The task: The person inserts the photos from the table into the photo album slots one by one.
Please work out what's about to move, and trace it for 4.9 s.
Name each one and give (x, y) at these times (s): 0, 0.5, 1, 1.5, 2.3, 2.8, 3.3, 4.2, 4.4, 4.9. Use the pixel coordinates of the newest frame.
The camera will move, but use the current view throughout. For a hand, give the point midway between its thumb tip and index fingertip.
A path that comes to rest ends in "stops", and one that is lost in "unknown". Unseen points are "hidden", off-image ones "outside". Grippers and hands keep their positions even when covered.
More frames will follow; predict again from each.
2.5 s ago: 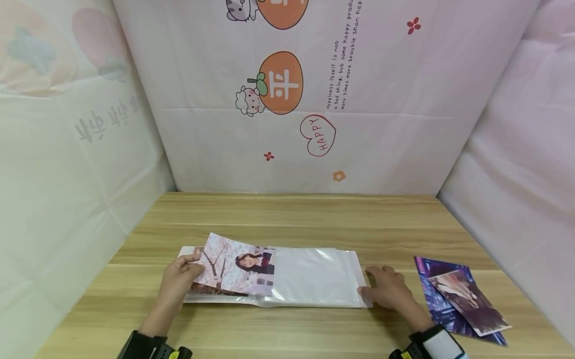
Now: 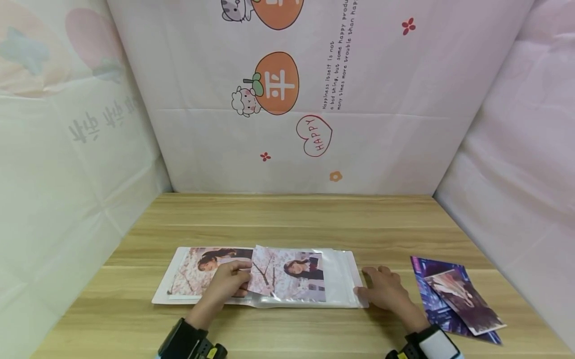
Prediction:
cherry blossom portrait photo of a woman in dark clothes: (287, 274) (299, 275) (302, 276) (302, 275) (294, 281) (294, 264) (271, 252) hidden hidden hidden
left hand: (257, 270) (267, 274) (270, 276) (285, 286) (277, 298) (276, 284) (265, 275) (210, 249) (202, 251) (181, 268)

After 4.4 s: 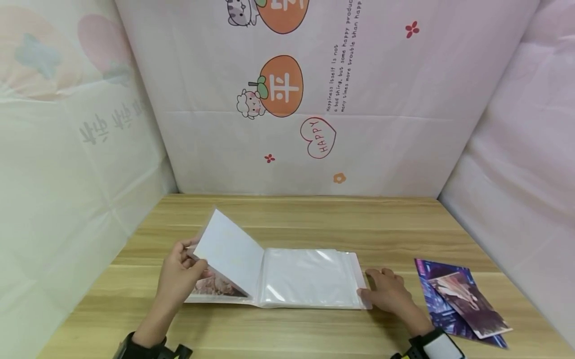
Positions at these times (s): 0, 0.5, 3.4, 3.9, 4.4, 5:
small dark photo of a figure in a pale dress: (470, 303) (470, 303) hidden hidden (462, 295) (408, 276)
left hand: (207, 250) (186, 267) (196, 288) stops

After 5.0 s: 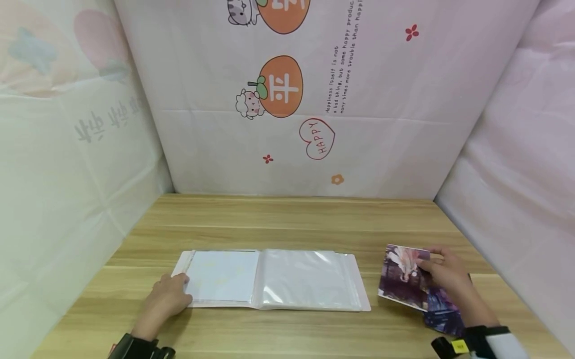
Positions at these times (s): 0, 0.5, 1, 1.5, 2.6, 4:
small dark photo of a figure in a pale dress: (406, 277) (379, 267) (350, 262) (324, 270) (282, 271) (273, 272)
right hand: (427, 257) (404, 257) (378, 257) (350, 265) (304, 273) (301, 273)

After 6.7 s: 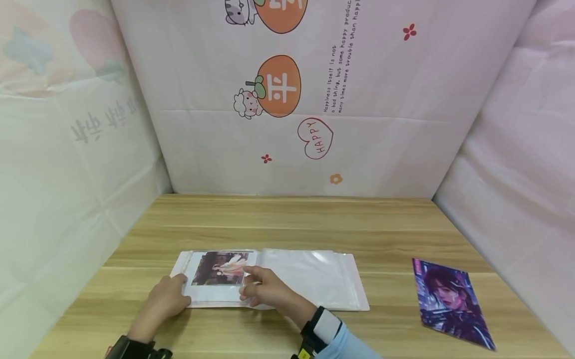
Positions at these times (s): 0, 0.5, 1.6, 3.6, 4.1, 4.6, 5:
right hand: (247, 279) (246, 281) (311, 258) unknown

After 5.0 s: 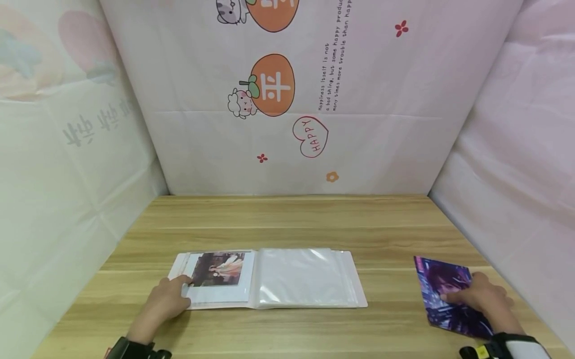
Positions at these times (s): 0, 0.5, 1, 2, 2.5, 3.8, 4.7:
purple cyberpunk portrait photo: (454, 296) (450, 294) (447, 292) (421, 265) (387, 263) (321, 266) (301, 273)
left hand: (194, 292) (194, 292) (194, 292) (194, 294) (207, 288) (238, 269) (270, 247)

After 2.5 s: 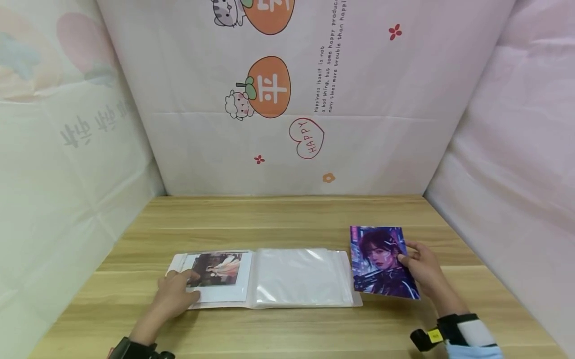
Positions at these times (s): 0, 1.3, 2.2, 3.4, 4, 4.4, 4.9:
purple cyberpunk portrait photo: (382, 262) (317, 265) (298, 272) (286, 278) (285, 278) (285, 279) (260, 265)
left hand: (204, 288) (235, 269) (266, 247) (263, 250) (262, 251) (262, 250) (233, 250)
right hand: (409, 250) (340, 249) (321, 254) (345, 259) (365, 280) stops

